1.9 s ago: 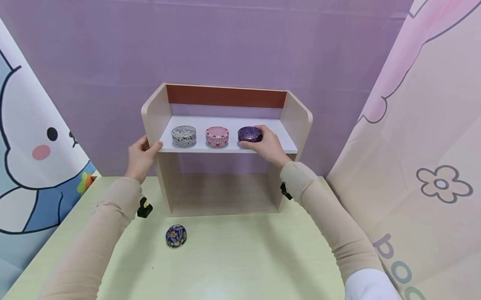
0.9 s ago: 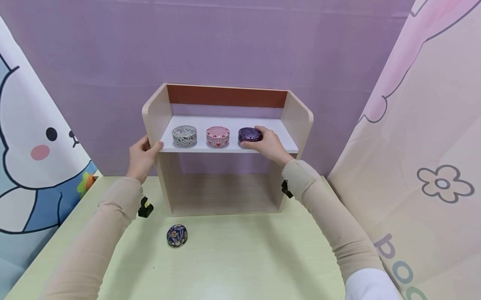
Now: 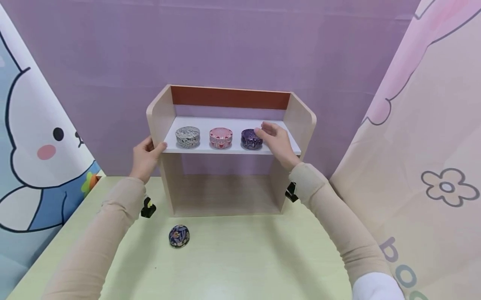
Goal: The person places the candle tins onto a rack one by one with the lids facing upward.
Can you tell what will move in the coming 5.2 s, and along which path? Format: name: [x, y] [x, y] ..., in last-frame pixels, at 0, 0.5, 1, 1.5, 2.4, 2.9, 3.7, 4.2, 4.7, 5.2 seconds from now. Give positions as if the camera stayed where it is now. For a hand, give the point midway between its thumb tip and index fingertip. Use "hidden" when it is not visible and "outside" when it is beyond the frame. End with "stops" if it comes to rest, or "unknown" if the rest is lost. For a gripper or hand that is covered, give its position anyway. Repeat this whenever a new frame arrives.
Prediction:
dark blue floral candle tin: [179, 237] [179, 237] [179, 237] [179, 237] [179, 237] [179, 237] hidden hidden hidden [186, 229]
right hand: [257, 125] [259, 131] [246, 166] [231, 190] [197, 219] [180, 234] [168, 243] [170, 241] [172, 237] [183, 229]

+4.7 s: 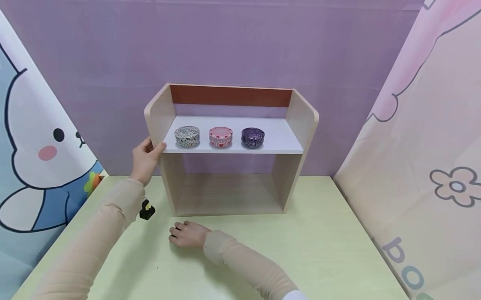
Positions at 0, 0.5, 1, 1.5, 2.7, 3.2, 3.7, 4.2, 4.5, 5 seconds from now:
dark blue floral candle tin: hidden [187, 230] [199, 216] [212, 206] [233, 198] [254, 181] [284, 147] [284, 136] stops
right hand: [174, 238] [184, 229] [195, 217] [207, 208] [227, 198] [249, 181] [280, 145] [280, 133] stops

